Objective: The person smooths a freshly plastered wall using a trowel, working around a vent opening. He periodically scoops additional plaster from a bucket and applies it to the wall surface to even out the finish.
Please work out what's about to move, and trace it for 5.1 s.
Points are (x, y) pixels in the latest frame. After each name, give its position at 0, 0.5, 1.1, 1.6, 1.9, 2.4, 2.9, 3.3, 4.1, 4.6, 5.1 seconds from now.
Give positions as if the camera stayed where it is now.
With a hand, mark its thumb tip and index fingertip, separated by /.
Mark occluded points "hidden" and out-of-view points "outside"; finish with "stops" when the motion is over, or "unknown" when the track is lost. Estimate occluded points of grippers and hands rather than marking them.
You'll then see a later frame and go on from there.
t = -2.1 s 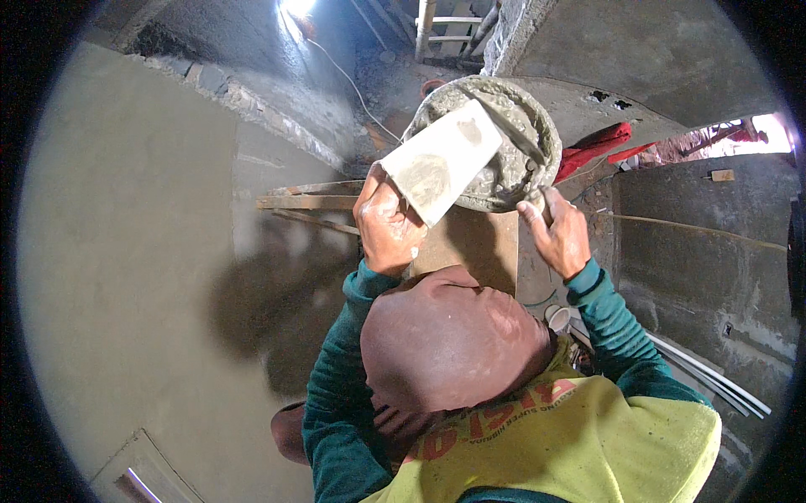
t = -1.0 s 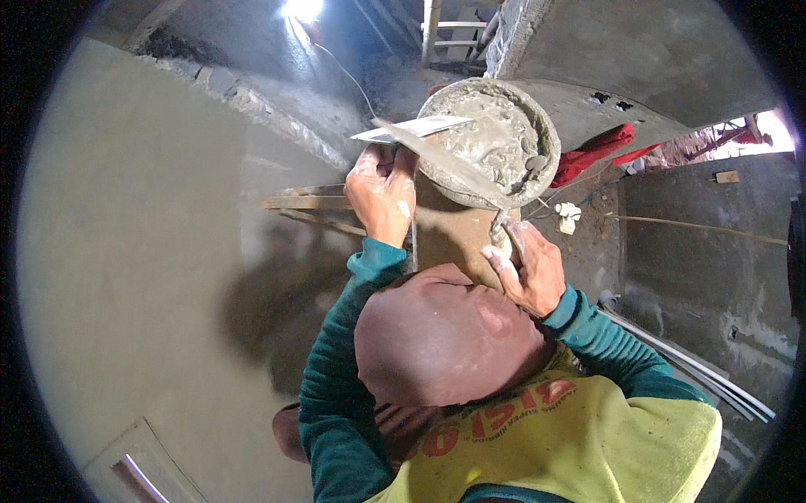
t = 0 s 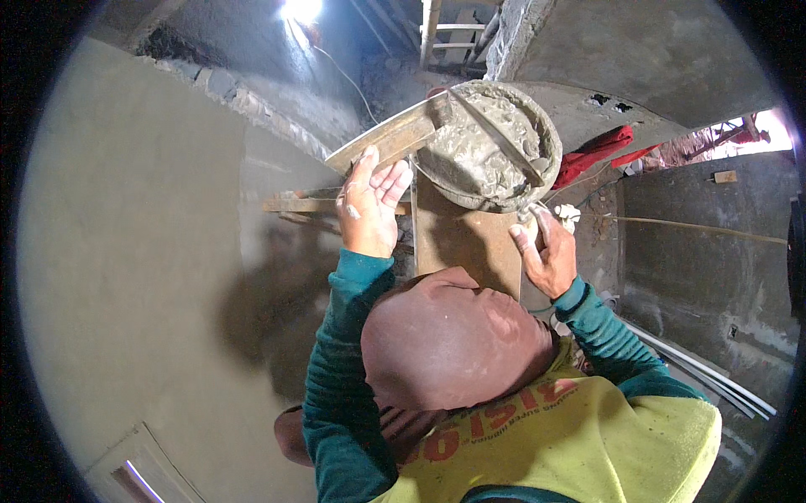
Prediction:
rectangular plastering float with wooden handle: (393, 133) (400, 123) (404, 113) (416, 87) (407, 87) (398, 83) (384, 82) (373, 88) (396, 91) (400, 105) (398, 118)
pointed steel trowel with pale handle: (510, 157) (498, 167) (524, 148) (501, 174) (517, 152) (521, 143) (497, 165) (488, 181) (499, 157) (515, 145) (514, 134)
left hand: (368, 153)/(377, 150) (368, 152)/(375, 149) (373, 141)/(390, 144) (381, 116)/(411, 127) (376, 119)/(405, 126) (367, 119)/(399, 125) (363, 122)/(393, 122) (364, 129)/(389, 131) (366, 123)/(402, 129) (366, 132)/(398, 146) (371, 139)/(395, 155)
right hand: (517, 231)/(530, 209) (513, 237)/(524, 217) (538, 229)/(543, 211) (522, 243)/(530, 220) (533, 235)/(544, 208) (538, 227)/(548, 200) (526, 234)/(532, 211) (514, 237)/(523, 213) (509, 229)/(524, 207) (529, 225)/(543, 198) (528, 219)/(539, 194)

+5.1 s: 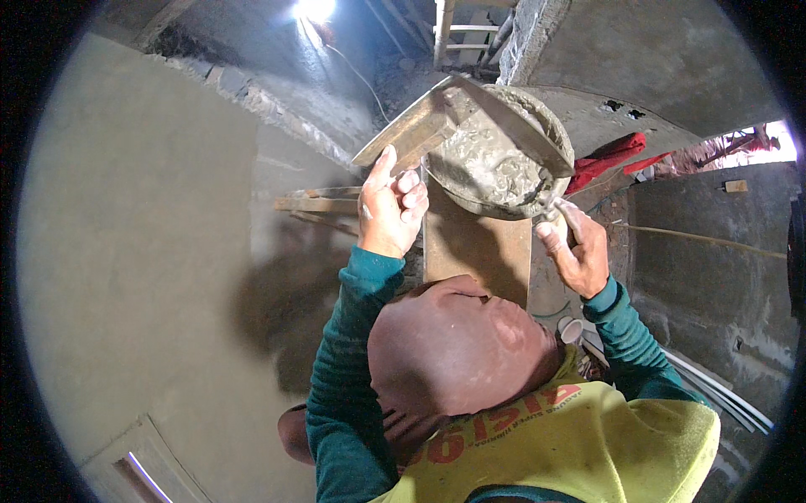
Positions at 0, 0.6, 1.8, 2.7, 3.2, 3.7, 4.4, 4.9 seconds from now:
rectangular plastering float with wooden handle: (411, 126) (417, 133) (413, 122) (412, 135) (413, 145) (420, 172) (380, 125) (375, 121)
pointed steel trowel with pale handle: (529, 145) (549, 152) (508, 225) (540, 165) (485, 161) (491, 170) (486, 224) (469, 173)
left hand: (384, 146)/(408, 163) (379, 150)/(400, 182) (402, 146)/(393, 130) (413, 169)/(395, 144) (420, 183)/(394, 148) (417, 204)/(400, 169) (377, 152)/(360, 133) (380, 148)/(361, 130)
right hand: (541, 231)/(552, 206) (555, 225)/(570, 202) (569, 245)/(535, 287) (547, 238)/(556, 221) (499, 229)/(512, 199) (512, 229)/(522, 196) (544, 237)/(515, 269) (480, 246)/(490, 216)

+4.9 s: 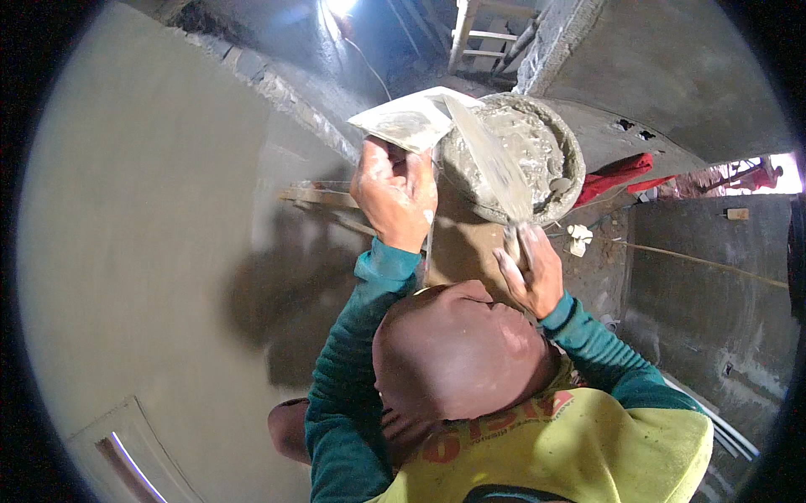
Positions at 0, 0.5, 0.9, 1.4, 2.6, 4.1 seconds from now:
rectangular plastering float with wooden handle: (413, 119) (425, 143) (374, 169) (246, 188) (157, 373) hidden
pointed steel trowel with pale handle: (499, 182) (497, 198) (549, 172) (545, 170) hidden hidden
left hand: (416, 147)/(397, 127) (430, 177)/(410, 156) (381, 208)/(364, 186) (235, 229)/(247, 206) (182, 396)/(186, 375) (166, 445)/(152, 460)
right hand: (503, 257)/(515, 227) (526, 284)/(531, 248) (596, 232)/(595, 195) (576, 174)/(559, 148) (166, 388)/(159, 362) unknown

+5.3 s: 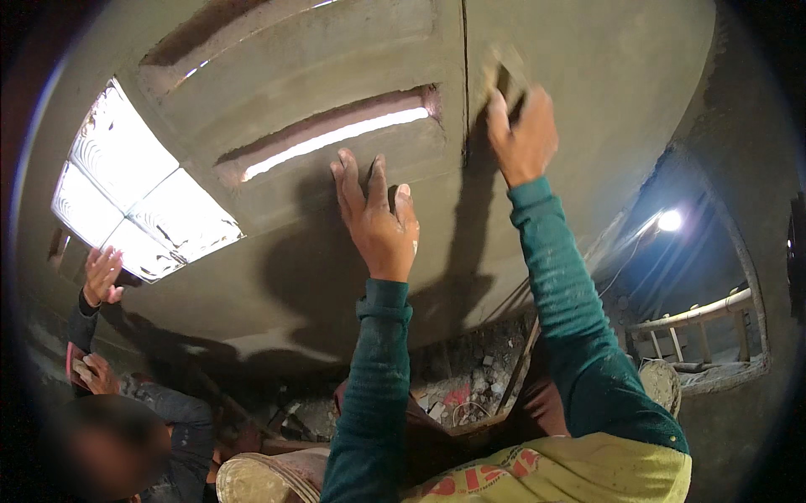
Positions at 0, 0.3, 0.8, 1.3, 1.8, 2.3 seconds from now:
rectangular plastering float with wooden handle: (505, 78) (522, 145) (528, 194) (488, 57) outside (493, 206)
right hand: (493, 93)/(518, 99) (518, 162)/(535, 163) (521, 192)/(539, 196) (478, 66)/(511, 70) (505, 1)/(538, 7) (491, 207)/(508, 204)

